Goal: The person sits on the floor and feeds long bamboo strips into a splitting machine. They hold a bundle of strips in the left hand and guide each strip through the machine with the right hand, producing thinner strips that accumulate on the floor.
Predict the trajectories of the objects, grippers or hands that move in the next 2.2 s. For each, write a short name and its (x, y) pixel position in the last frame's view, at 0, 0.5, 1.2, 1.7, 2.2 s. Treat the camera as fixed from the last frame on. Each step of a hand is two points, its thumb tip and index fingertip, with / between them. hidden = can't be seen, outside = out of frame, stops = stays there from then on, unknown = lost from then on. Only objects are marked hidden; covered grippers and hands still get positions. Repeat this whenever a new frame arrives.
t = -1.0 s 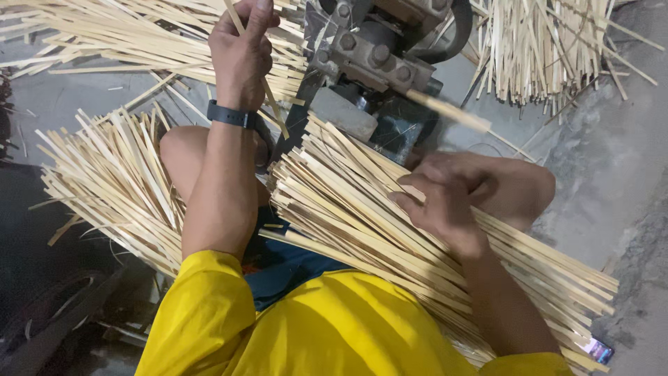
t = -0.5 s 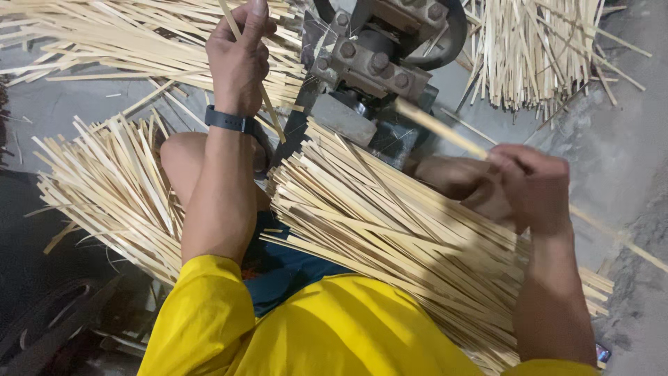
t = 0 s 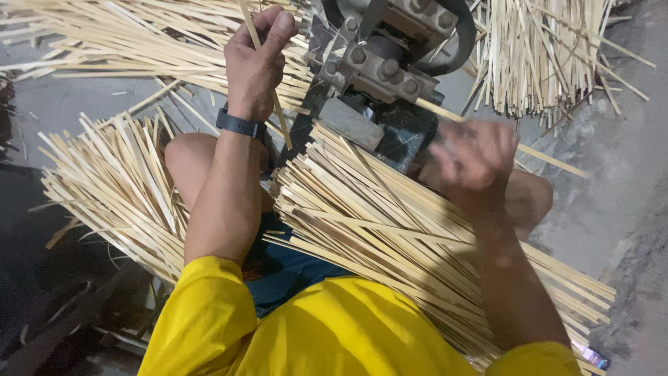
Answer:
bamboo strip: hidden hidden (461, 198) (543, 181) (437, 123)
left hand: (282, 20)/(283, 13) (276, 17)/(280, 22) (272, 18)/(276, 26) (273, 18)/(278, 19) (269, 21)/(273, 27)
right hand: (435, 150)/(442, 138) (437, 213)/(438, 204) (466, 206)/(465, 197) (505, 161)/(507, 164) (460, 167)/(458, 167)

